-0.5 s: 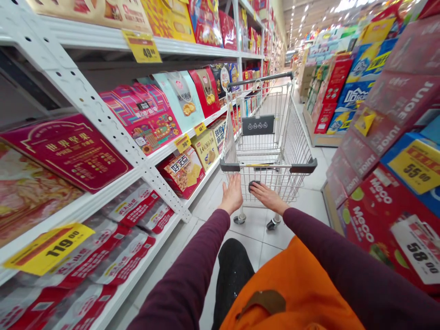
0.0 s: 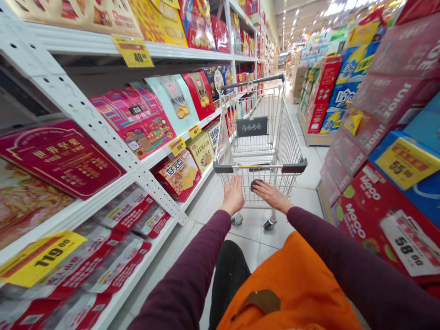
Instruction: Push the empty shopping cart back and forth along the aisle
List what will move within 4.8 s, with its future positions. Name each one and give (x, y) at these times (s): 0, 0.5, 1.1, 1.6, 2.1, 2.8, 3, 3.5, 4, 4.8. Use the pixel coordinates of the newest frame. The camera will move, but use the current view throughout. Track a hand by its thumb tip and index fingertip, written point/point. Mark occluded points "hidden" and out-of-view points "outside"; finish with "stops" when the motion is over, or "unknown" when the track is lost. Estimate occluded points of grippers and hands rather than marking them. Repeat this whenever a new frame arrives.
dark gray cleaning cloth: (255, 185) (267, 182) (283, 187) (270, 180) (258, 181) (244, 177) (251, 185) (237, 183) (221, 179) (223, 166)
left hand: (238, 197)/(240, 177) (246, 196)/(250, 176) (252, 197)/(256, 178) (250, 197)/(253, 178) (240, 197)/(244, 178) (231, 199)/(232, 180) (229, 200)/(231, 180) (221, 201)/(222, 181) (216, 203)/(217, 183) (215, 184)/(217, 166)
right hand: (261, 192)/(251, 191) (274, 190)/(264, 188) (291, 195)/(279, 193) (278, 189)/(266, 187) (266, 189)/(255, 188) (252, 187)/(241, 185) (254, 192)/(245, 192) (242, 192)/(234, 192) (227, 189)/(219, 188) (233, 180)/(223, 177)

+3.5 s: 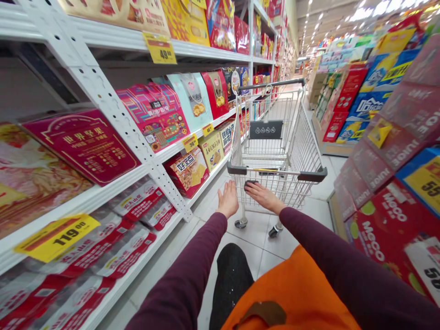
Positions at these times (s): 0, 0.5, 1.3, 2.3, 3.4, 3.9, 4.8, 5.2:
metal wire shopping cart: (272, 154) (272, 154) (273, 151) (282, 151) (278, 152) (273, 154) (276, 152) (276, 150)
dark gray cleaning cloth: (249, 185) (234, 179) (238, 167) (327, 162) (285, 183) (286, 169) (298, 169) (316, 169)
left hand: (232, 202)/(234, 182) (226, 203)/(229, 183) (228, 184)/(232, 166) (274, 184)/(279, 174) (273, 179)/(284, 165) (266, 189)/(275, 172) (268, 164)/(276, 150) (282, 163)/(287, 154)
right hand: (253, 195)/(245, 194) (239, 190)/(231, 189) (246, 182)/(236, 178) (332, 173)/(321, 162) (293, 198)/(281, 192) (291, 188)/(280, 182) (305, 180)/(294, 173) (326, 180)/(314, 174)

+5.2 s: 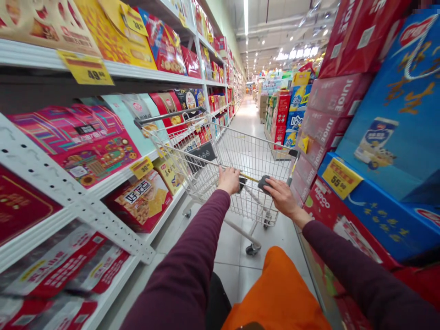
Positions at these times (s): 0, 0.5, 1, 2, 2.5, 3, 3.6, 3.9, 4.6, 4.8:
metal wire shopping cart: (230, 171) (225, 175) (219, 177) (207, 183) (207, 180) (212, 181) (212, 182) (208, 182) (197, 185) (197, 185)
dark gray cleaning cloth: (264, 183) (255, 174) (265, 175) (235, 172) (223, 171) (223, 175) (200, 180) (174, 181) (189, 184) (193, 182)
left hand: (236, 182)/(240, 173) (227, 185)/(233, 171) (217, 187)/(221, 171) (197, 192)/(204, 173) (185, 189)/(192, 171) (227, 179)/(224, 176) (198, 183)/(200, 175) (171, 182)/(175, 175) (186, 181)/(189, 176) (192, 180)/(194, 175)
right hand: (272, 192)/(263, 188) (262, 184)/(253, 176) (270, 184)/(262, 175) (245, 179)/(236, 172) (232, 181)/(223, 172) (238, 191)/(231, 177) (236, 193)/(231, 181) (239, 196)/(229, 183) (242, 195)/(233, 179) (247, 193)/(242, 179)

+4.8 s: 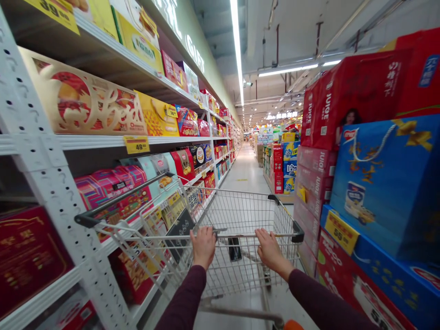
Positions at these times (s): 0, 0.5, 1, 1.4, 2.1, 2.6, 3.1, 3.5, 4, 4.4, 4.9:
metal wire shopping cart: (217, 238) (216, 238) (217, 236) (218, 235) (219, 233) (222, 232) (221, 231) (223, 232) (220, 235) (223, 231) (224, 231)
dark gray cleaning cloth: (214, 236) (232, 235) (265, 233) (251, 233) (261, 230) (265, 230) (289, 227) (260, 229) (280, 225) (253, 229) (251, 228)
left hand: (213, 234)/(214, 229) (231, 248)/(227, 227) (230, 253)/(227, 232) (229, 252)/(227, 231) (230, 250)/(229, 230) stops
right hand: (262, 248)/(255, 232) (237, 245)/(231, 230) (270, 238)/(262, 232) (257, 237)/(251, 231) (268, 236)/(262, 229) (271, 234)/(264, 228) (293, 232)/(285, 228) (266, 235)/(258, 227) (283, 232)/(278, 220) (255, 234)/(251, 227) (254, 232)/(250, 226)

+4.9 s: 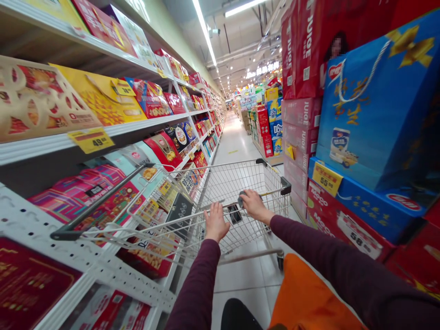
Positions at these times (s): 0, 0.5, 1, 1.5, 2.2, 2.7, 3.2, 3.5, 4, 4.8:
metal wire shopping cart: (216, 209) (215, 210) (213, 209) (213, 208) (211, 208) (210, 209) (210, 210) (210, 209) (212, 222) (212, 222)
dark gray cleaning cloth: (242, 199) (264, 191) (239, 202) (229, 210) (212, 212) (190, 216) (205, 217) (212, 218) (227, 221) (213, 275)
left hand: (225, 223)/(222, 205) (225, 223)/(221, 205) (239, 205)/(237, 195) (220, 213)/(224, 205) (231, 208)/(232, 201) (187, 210)/(189, 210) (202, 208)/(202, 203) (221, 198)/(222, 193) (227, 213)/(225, 211) (210, 264)/(209, 267)
right hand: (245, 201)/(241, 197) (265, 193)/(262, 188) (241, 208)/(237, 191) (257, 211)/(247, 195) (237, 218)/(228, 206) (244, 216)/(234, 203) (243, 217)/(235, 203) (225, 206)/(220, 200) (228, 208)/(225, 209) (220, 278)/(203, 264)

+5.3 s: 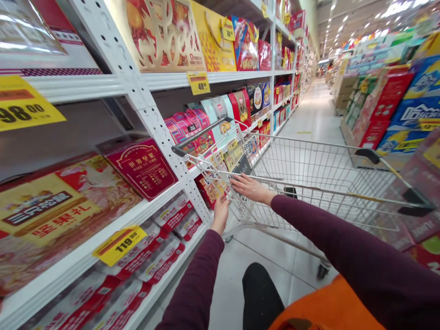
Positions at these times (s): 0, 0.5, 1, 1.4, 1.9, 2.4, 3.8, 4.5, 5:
metal wire shopping cart: (285, 187) (286, 182) (287, 183) (296, 183) (298, 182) (295, 181) (303, 179) (310, 179) (302, 179)
dark gray cleaning cloth: (234, 182) (239, 192) (249, 200) (258, 205) (258, 192) (261, 195) (291, 192) (295, 207) (304, 202)
left hand: (229, 201)/(227, 194) (234, 209)/(233, 201) (243, 213)/(241, 205) (255, 201)/(257, 201) (249, 202)/(251, 199) unknown
right hand: (242, 190)/(230, 190) (246, 202)/(236, 202) (255, 208)/(247, 207) (259, 213)/(251, 197) (264, 196)/(252, 192) (269, 205)/(260, 202) (302, 202)/(289, 198) (303, 209)/(291, 204) (307, 214)/(299, 210)

